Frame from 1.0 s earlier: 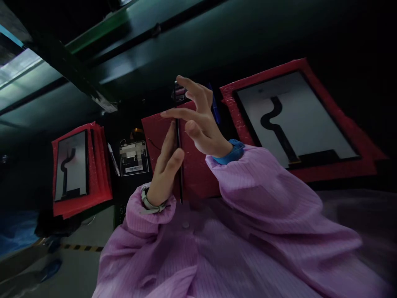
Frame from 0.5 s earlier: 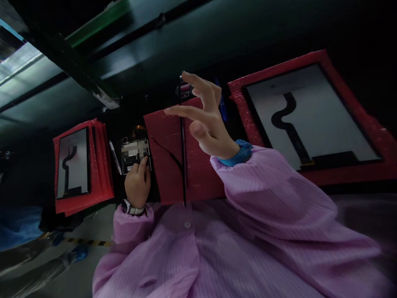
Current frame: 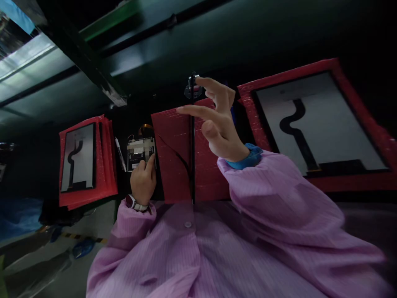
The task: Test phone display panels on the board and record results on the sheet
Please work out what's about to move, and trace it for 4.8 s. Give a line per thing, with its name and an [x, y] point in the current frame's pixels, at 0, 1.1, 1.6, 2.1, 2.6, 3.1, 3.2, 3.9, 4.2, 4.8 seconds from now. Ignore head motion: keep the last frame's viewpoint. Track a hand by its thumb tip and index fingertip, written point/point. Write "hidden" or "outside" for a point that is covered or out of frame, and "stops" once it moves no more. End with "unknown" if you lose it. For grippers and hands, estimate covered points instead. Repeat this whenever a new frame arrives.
display panel with black ribbon cable: [192, 149] [201, 161] [198, 160] [195, 156] stops
orange flex test cable: [146, 129] [146, 129] [146, 129] [146, 129] [156, 146] [158, 149] [159, 149] [159, 151] [152, 147] [152, 151]
left hand: [151, 165]/[152, 155] [169, 179]/[166, 162] [169, 179]/[170, 167] [170, 179]/[171, 168] [154, 138]/[155, 129] [164, 147]/[164, 146] [163, 147]/[163, 146] [161, 148]/[162, 148] [154, 145]/[155, 145] [152, 150]/[154, 153]
right hand: [203, 127]/[176, 113] [204, 137]/[211, 129] [200, 136]/[211, 127] [181, 144]/[183, 143] [161, 153]/[162, 152] [161, 156]/[160, 150] [161, 155]/[162, 143] [159, 154]/[164, 155] [156, 149]/[157, 152] [151, 154]/[156, 156]

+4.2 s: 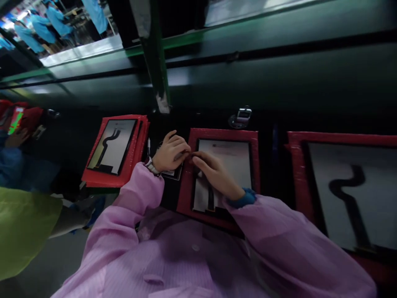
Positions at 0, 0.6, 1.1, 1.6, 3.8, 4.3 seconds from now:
display panel with black ribbon cable: [223, 176] [223, 176] [223, 176] [223, 176] [214, 175] [103, 144]
red bubble-wrap sleeve: [221, 178] [221, 178] [221, 178] [221, 178] [211, 167] [103, 146]
orange flex test cable: [189, 154] [188, 157] [185, 157] hidden [167, 145] [167, 145]
left hand: [188, 153]/[188, 153] [185, 156]/[185, 160] [187, 161]/[186, 164] [183, 151]/[184, 152] [176, 199]/[174, 179] [87, 156]/[87, 152]
right hand: [192, 157]/[189, 160] [186, 159]/[189, 163] [191, 165]/[192, 169] [198, 159]/[198, 163] [270, 129]/[248, 133] [198, 156]/[196, 157]

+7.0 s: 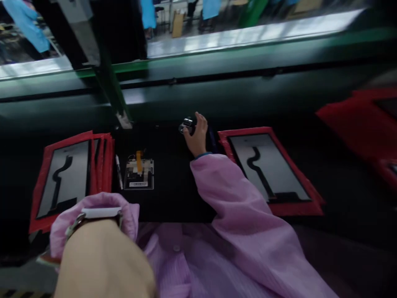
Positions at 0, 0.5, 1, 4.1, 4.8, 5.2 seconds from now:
display panel with black ribbon cable: [267, 167] [267, 167] [267, 167] [188, 169] stops
red bubble-wrap sleeve: [268, 170] [268, 170] [275, 161] [186, 171] stops
blue pen: [212, 139] [212, 139] [212, 139] [212, 139] [212, 139] [226, 134]
right hand: [185, 130]/[193, 114] [202, 178]/[202, 164] [258, 196]/[253, 197] [211, 175]/[213, 176] [219, 152]/[222, 149] [218, 141]/[216, 146]

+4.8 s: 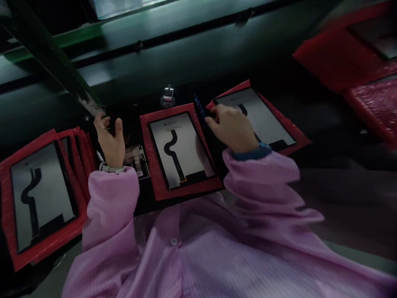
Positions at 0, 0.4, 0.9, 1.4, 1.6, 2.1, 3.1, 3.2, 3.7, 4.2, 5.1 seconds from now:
blue pen: [201, 110] [211, 99] [197, 136] [200, 139] [201, 140] [216, 119] [213, 168] [213, 168] [294, 154] [282, 151] [258, 146]
blue pen cap: hidden [206, 119] [174, 146] [176, 148] [176, 150] [165, 143] [168, 147] [168, 147] [168, 145] [168, 145] [176, 148]
left hand: [119, 119]/[105, 112] [125, 125]/[111, 114] [175, 150]/[170, 151] [177, 150]/[167, 161] [177, 151]/[166, 163] [168, 143]/[166, 150] [171, 149]/[169, 153] [171, 149]/[170, 152] [172, 147]/[169, 150] [173, 147]/[169, 150] [180, 150]/[180, 150]
right hand: [207, 121]/[209, 117] [204, 109]/[202, 115] [169, 139]/[178, 145] [180, 140]/[172, 148] [181, 144]/[170, 150] [194, 113]/[191, 117] [188, 165]/[201, 172] [190, 164]/[202, 172] [255, 143]/[260, 143] unknown

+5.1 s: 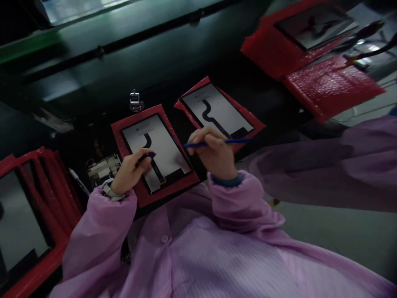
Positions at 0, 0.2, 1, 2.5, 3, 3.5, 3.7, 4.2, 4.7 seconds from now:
blue pen: [217, 143] [193, 150] [188, 160] hidden [171, 112] stops
blue pen cap: [150, 155] [155, 161] [160, 166] hidden hidden hidden hidden hidden hidden
orange flex test cable: [96, 143] [96, 143] [96, 143] [83, 146] [80, 143] [74, 142] [78, 143] [93, 141] [102, 139]
left hand: [153, 157]/[155, 155] [157, 163]/[161, 161] [159, 170]/[164, 171] [93, 148]/[63, 135] [89, 140]/[87, 133] [81, 142]/[88, 141] [83, 142]/[92, 142] [96, 141]/[104, 144] [104, 143]/[112, 144]
right hand: [207, 135]/[201, 143] [173, 149]/[170, 156] [164, 160]/[159, 166] [150, 112]/[140, 93] [144, 108]/[130, 89] [144, 110]/[131, 93] [145, 112]/[133, 96] [146, 115]/[136, 97] [149, 115]/[137, 96]

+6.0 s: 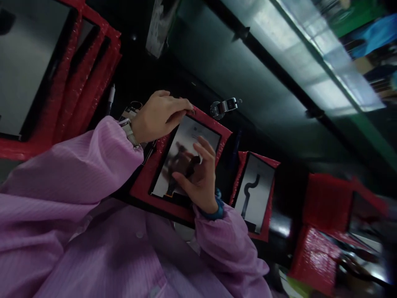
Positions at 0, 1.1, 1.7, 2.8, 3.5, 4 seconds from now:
orange flex test cable: [190, 111] [184, 140] [185, 146] [183, 145] [183, 146] [185, 139]
left hand: [183, 112]/[192, 115] [184, 137]/[173, 142] [184, 143]/[171, 149] [183, 146]/[171, 152] [186, 144]/[176, 149] [187, 140]/[180, 137]
right hand: [174, 172]/[196, 144] [190, 157]/[193, 165] [191, 154]/[189, 161] [188, 148]/[189, 159] [186, 149]/[186, 157] [192, 151]/[184, 145]

